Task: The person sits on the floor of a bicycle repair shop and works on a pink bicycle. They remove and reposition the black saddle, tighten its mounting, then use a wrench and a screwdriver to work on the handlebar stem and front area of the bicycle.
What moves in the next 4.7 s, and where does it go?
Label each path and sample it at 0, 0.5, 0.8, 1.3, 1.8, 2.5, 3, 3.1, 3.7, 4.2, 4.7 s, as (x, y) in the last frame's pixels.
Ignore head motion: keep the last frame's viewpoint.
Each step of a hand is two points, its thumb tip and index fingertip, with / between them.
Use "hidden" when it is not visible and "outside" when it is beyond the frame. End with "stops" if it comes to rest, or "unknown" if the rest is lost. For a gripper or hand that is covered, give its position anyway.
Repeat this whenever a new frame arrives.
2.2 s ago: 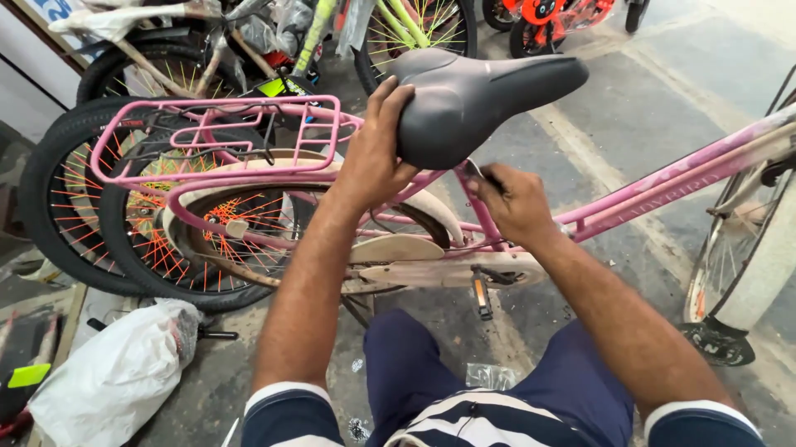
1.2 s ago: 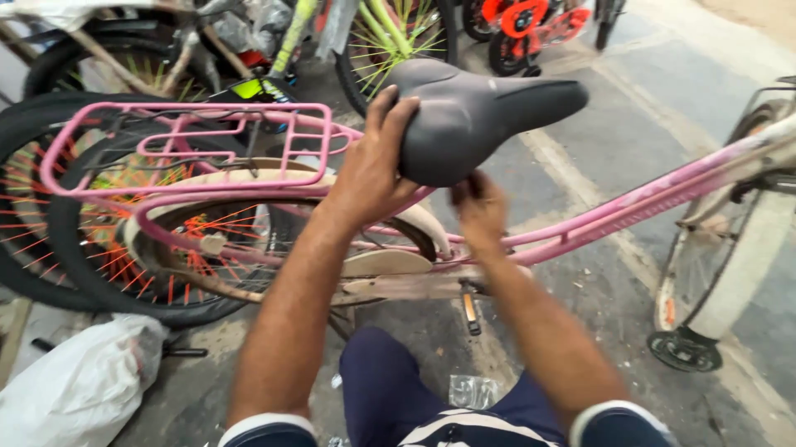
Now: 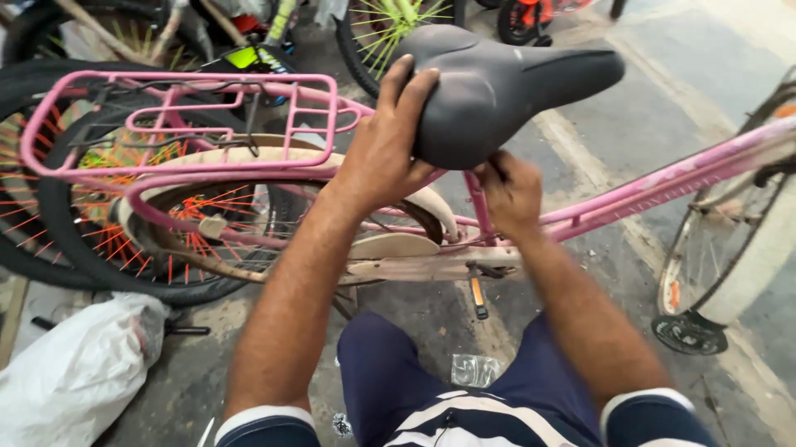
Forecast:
metal wrench: (495, 171) (574, 179) (595, 165) (520, 162) (602, 191) (511, 168) (514, 163) (519, 163) (554, 166) (585, 169) (597, 153)
right hand: (477, 158)/(476, 160) (478, 170)/(485, 167) (492, 162)/(501, 162) (502, 158)/(502, 164) (502, 162)/(508, 168) (488, 147)/(477, 152) (492, 153)/(488, 159) (480, 147)/(468, 150) (481, 147)/(475, 146) (491, 150)/(490, 151) (503, 155)/(504, 153)

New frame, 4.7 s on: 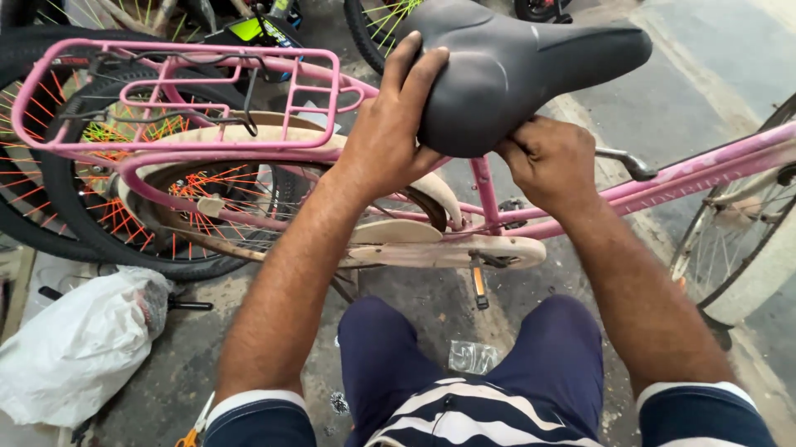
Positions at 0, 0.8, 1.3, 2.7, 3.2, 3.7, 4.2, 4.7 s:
pink bicycle: (489, 217) (489, 217) (489, 217) (470, 184) (474, 196) (485, 172) (495, 156) (478, 178)
black bicycle saddle: (510, 70) (503, 69) (509, 74) (472, 122) (472, 122) (479, 134) (468, 110) (462, 147)
metal wrench: (609, 154) (594, 177) (585, 191) (551, 50) (616, 66) (585, 84) (554, 103) (530, 163)
left hand: (452, 142)/(440, 49) (450, 141)/(436, 47) (452, 134)/(434, 52) (301, 185)/(286, 144) (316, 198)/(300, 158) (436, 163)/(415, 184) (438, 168)/(419, 184) (440, 183)/(410, 197)
right hand: (510, 149)/(511, 146) (481, 135)/(475, 133) (495, 138)/(498, 139) (551, 63)/(562, 66) (594, 64)/(608, 86) (572, 109)/(587, 116) (558, 106)/(575, 112) (536, 165)/(539, 172)

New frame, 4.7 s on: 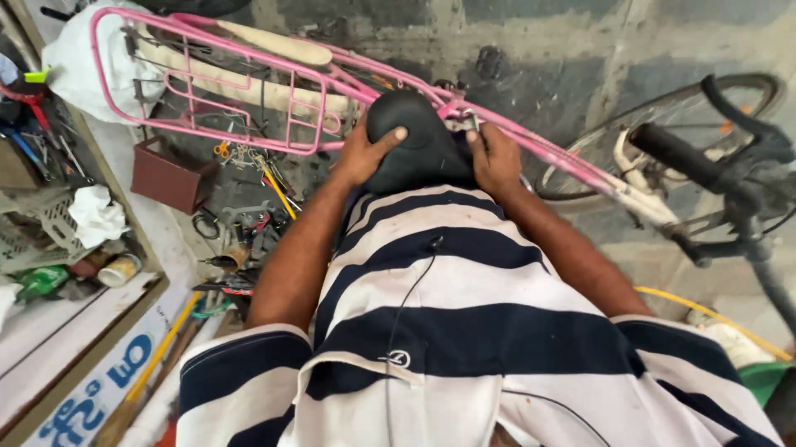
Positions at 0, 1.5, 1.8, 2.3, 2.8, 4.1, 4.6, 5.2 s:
pink bicycle: (442, 106) (342, 73) (340, 70) (350, 68) (370, 70) (373, 76) (382, 78) (390, 98)
black bicycle saddle: (417, 139) (406, 119) (396, 126) (407, 134) (414, 134) (417, 139) (430, 140) (426, 135)
metal wrench: (474, 124) (460, 93) (430, 98) (438, 93) (462, 115) (449, 100) (464, 99) (476, 106)
left hand: (402, 134)/(387, 108) (434, 128)/(423, 97) (428, 121)/(415, 92) (440, 114)/(427, 94) (445, 117)/(424, 99) (443, 137)/(438, 114) (458, 124)/(439, 88) (440, 152)/(390, 118)
right hand: (472, 134)/(476, 132) (438, 111)/(432, 103) (421, 103)/(407, 105) (425, 109)/(414, 110) (454, 117)/(450, 111) (450, 108)/(448, 103) (460, 98)/(462, 118) (469, 114)/(472, 123)

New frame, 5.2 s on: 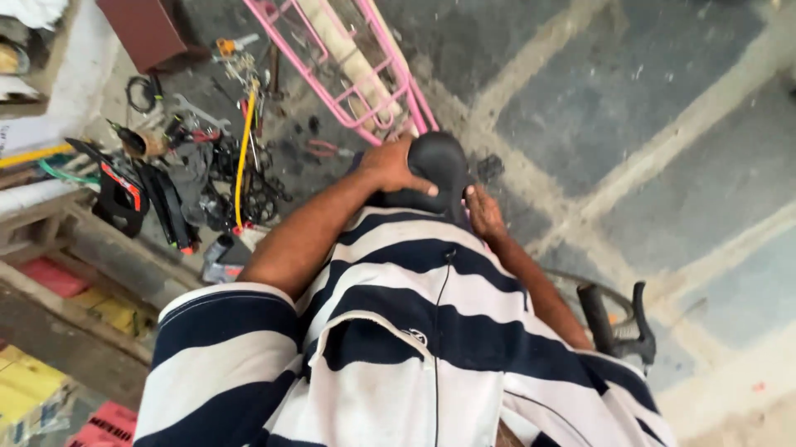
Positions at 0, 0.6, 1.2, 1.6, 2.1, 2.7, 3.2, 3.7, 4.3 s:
pink bicycle: (420, 127) (421, 131) (422, 128) (425, 121) (419, 108) (424, 104) (424, 102) (424, 109) (435, 149)
black bicycle saddle: (435, 174) (439, 176) (443, 174) (444, 168) (440, 155) (445, 153) (436, 154) (441, 157) (430, 181)
metal wrench: (470, 184) (481, 185) (483, 184) (485, 183) (479, 179) (472, 175) hidden hidden (513, 165)
left hand: (431, 194)/(410, 140) (435, 201)/(411, 149) (440, 197)/(418, 132) (441, 194)/(416, 143) (436, 181)/(418, 129) (437, 179)/(417, 123) (432, 176)/(416, 118) (439, 180)/(422, 123) (426, 183)/(413, 131)
right hand: (463, 185)/(458, 193) (478, 178)/(468, 192) (477, 189)/(471, 195) (483, 181)/(476, 199) (458, 158)/(452, 156) (471, 169)/(466, 192) (465, 153)/(452, 165) (471, 173)/(466, 184) (508, 183)/(500, 194)

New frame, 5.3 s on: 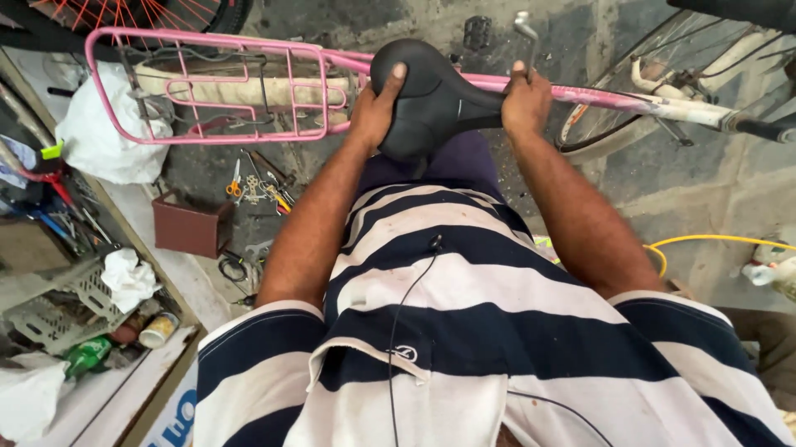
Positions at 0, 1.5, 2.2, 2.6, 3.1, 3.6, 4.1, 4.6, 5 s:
pink bicycle: (435, 87) (376, 60) (364, 70) (363, 75) (364, 79) (371, 77) (367, 77) (363, 69) (364, 67)
black bicycle saddle: (425, 99) (439, 90) (436, 83) (433, 76) (420, 86) (427, 90) (422, 90) (414, 83) (413, 84)
metal wrench: (530, 43) (450, 52) (487, 63) (478, 43) (476, 38) (475, 34) (473, 29) hidden hidden
left hand: (399, 70)/(393, 84) (461, 120)/(401, 50) (472, 113)/(425, 41) (476, 110)/(430, 34) (493, 111)/(458, 34) (497, 112)/(462, 45) (495, 110)/(456, 40) (486, 110)/(449, 44) (474, 102)/(449, 45)
right hand: (519, 61)/(515, 81) (446, 52)/(447, 71) (486, 57)/(497, 68) (478, 39)/(488, 58) (455, 42)/(446, 42) (490, 51)/(497, 54) (479, 36)/(490, 57) (433, 55)/(419, 52) (443, 53)/(434, 50)

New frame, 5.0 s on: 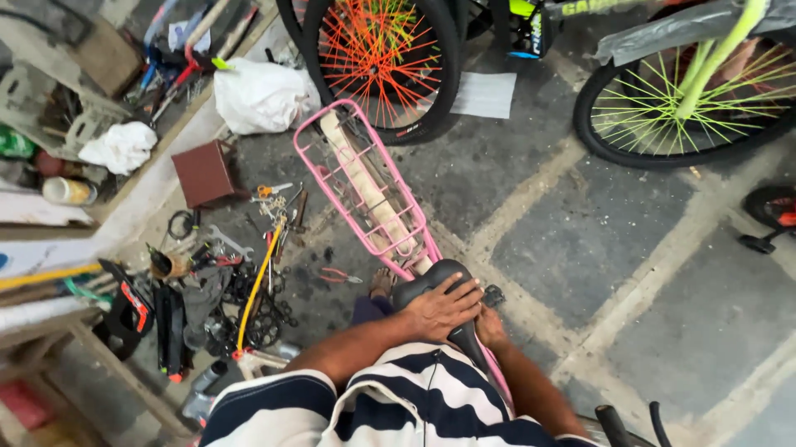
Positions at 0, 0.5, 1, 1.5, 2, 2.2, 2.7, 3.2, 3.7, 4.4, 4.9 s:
metal wrench: hidden hidden hidden hidden (491, 311) (490, 305) (490, 321) (491, 338) hidden hidden (490, 344)
left hand: (459, 343)/(477, 303) (460, 360)/(480, 309) (459, 361)/(478, 309) (463, 360)/(483, 309) (465, 364)/(481, 309) (464, 365)/(480, 309) (462, 364)/(480, 308) (465, 367)/(481, 314) (461, 366)/(477, 312) (460, 365)/(478, 314) (461, 373)/(477, 318)
right hand: (468, 297)/(465, 288) (488, 312)/(482, 325) (457, 301)/(453, 293) (462, 307)/(463, 308) (492, 312)/(485, 323) (490, 305)/(481, 311) (461, 303)/(455, 295) (491, 336)/(497, 343) (483, 308)/(471, 312) (458, 308)/(453, 304) (485, 343)/(494, 346)

